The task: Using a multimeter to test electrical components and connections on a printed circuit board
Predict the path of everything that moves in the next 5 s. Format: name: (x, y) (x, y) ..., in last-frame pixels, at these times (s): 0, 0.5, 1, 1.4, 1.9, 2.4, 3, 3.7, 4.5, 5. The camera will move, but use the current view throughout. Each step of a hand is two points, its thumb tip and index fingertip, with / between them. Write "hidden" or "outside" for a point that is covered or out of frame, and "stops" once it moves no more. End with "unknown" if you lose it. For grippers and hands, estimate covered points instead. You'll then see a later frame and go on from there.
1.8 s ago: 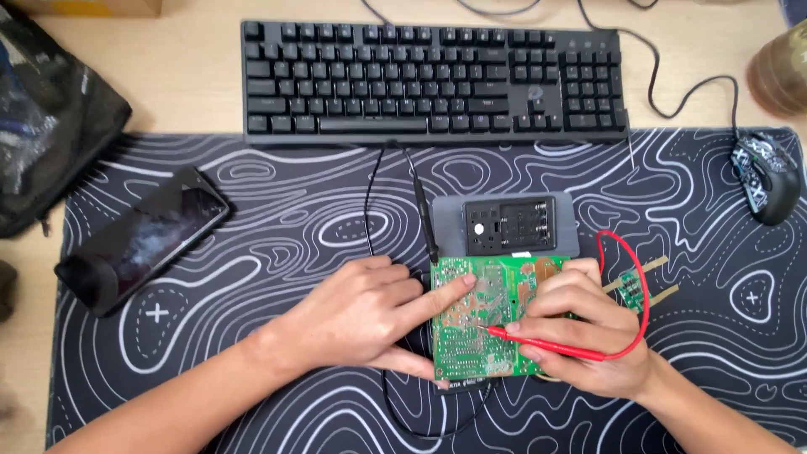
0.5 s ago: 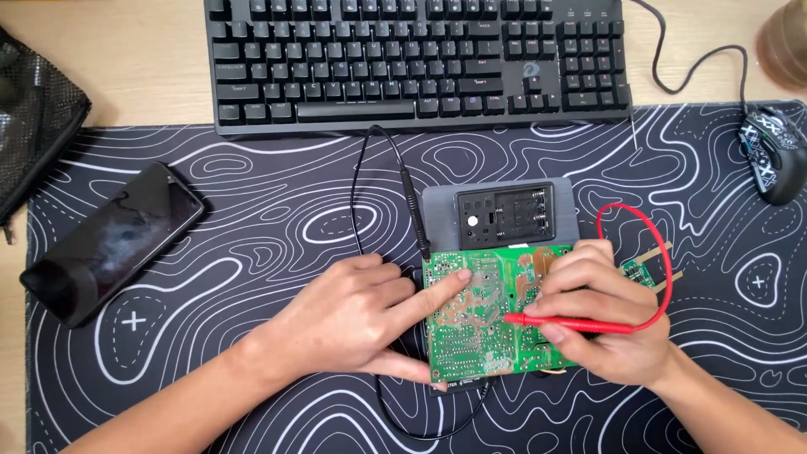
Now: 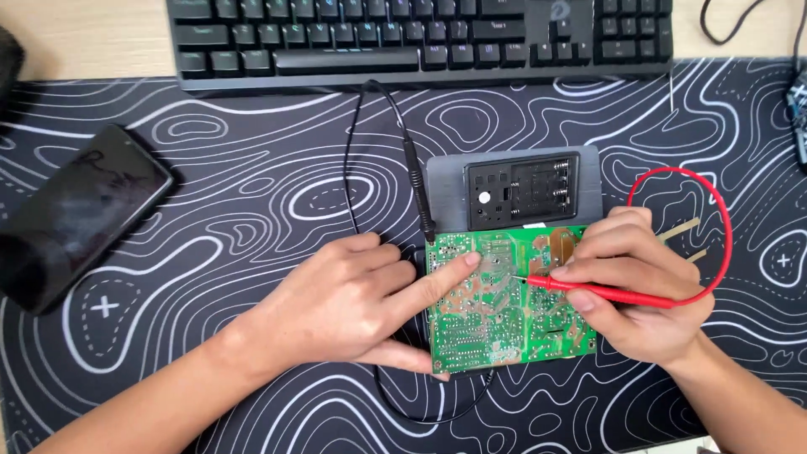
red multimeter probe: (595, 291) (575, 292) (559, 282) (552, 219) (550, 210) (553, 260) (573, 287) (570, 351) (583, 344) (586, 359)
right hand: (571, 294)/(563, 276) (555, 294)/(548, 271) (524, 296)/(524, 273) (525, 249)/(514, 247) (523, 236)/(528, 246) (520, 281)/(520, 265) (530, 299)/(527, 278) (538, 349)/(521, 331) (545, 336)/(534, 324) (548, 350)/(535, 341)

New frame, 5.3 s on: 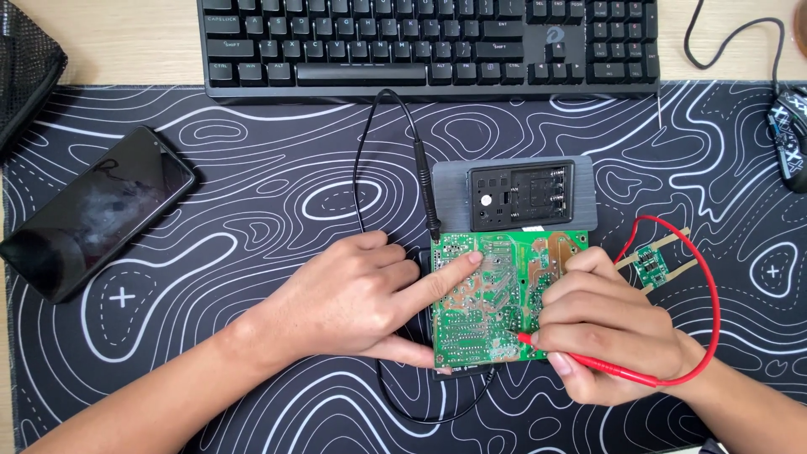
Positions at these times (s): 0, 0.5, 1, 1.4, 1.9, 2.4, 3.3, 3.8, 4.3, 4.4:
red multimeter probe: (586, 361) (580, 354) (596, 315) (610, 286) (627, 268) (625, 271) (621, 275) (620, 289) (619, 279) (623, 291)
right hand: (551, 351)/(538, 344) (543, 343)/(531, 337) (558, 305)/(547, 297) (575, 272)/(566, 271) (593, 247)/(584, 248) (590, 251)/(580, 252) (587, 257)/(577, 257) (584, 269)/(573, 267) (586, 261)/(575, 259) (586, 270)/(576, 269)

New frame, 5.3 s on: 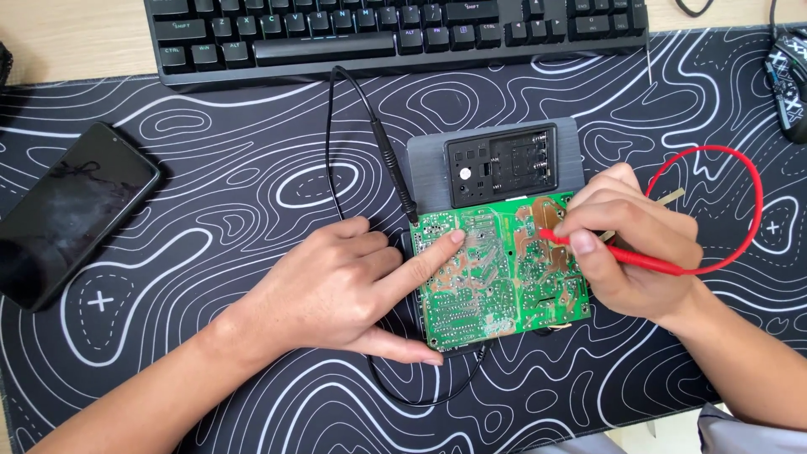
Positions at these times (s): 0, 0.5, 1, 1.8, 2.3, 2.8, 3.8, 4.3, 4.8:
red multimeter probe: (610, 252) (612, 253) (613, 245) (617, 239) (613, 229) (615, 235) (610, 230) stops
right hand: (574, 229)/(563, 232) (577, 229)/(563, 232) (577, 221)/(564, 228) (584, 215)/(566, 226) (579, 217)/(564, 218) (583, 220)/(565, 225) (576, 219)/(562, 217) (575, 219)/(562, 221) (570, 217)/(567, 213)

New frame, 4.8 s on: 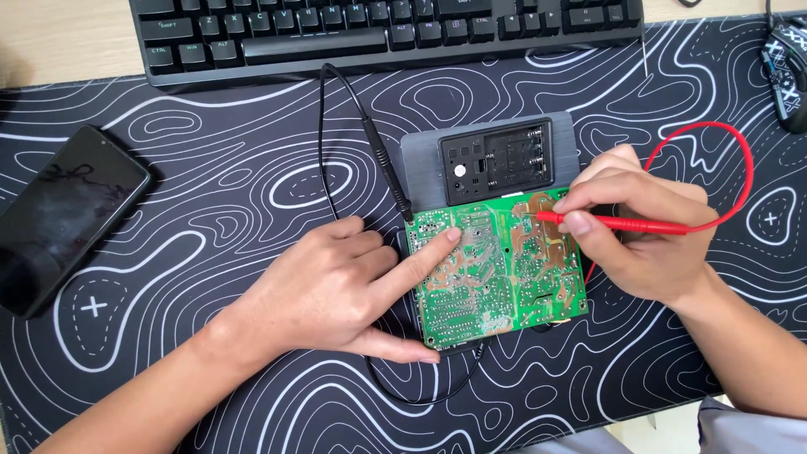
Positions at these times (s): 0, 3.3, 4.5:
red multimeter probe: (610, 223) (665, 262) (601, 214)
right hand: (566, 213)/(563, 209) (649, 240)/(610, 232) (569, 221)/(569, 207)

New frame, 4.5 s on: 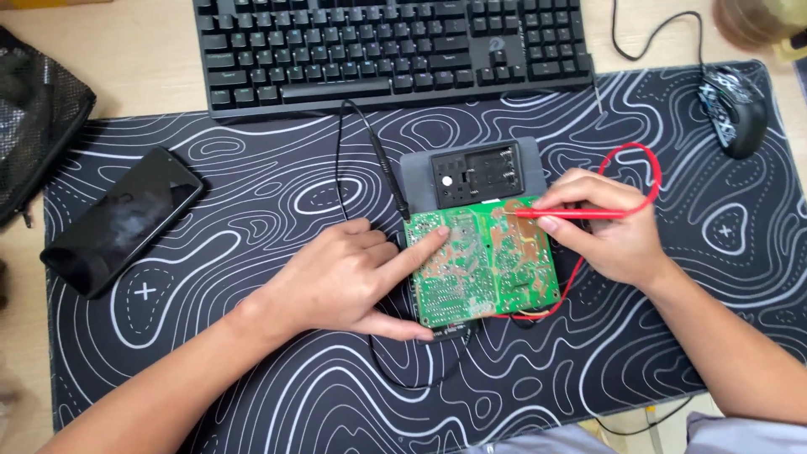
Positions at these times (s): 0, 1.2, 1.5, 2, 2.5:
red multimeter probe: (565, 213) (570, 214) (580, 214) (580, 222) (575, 224)

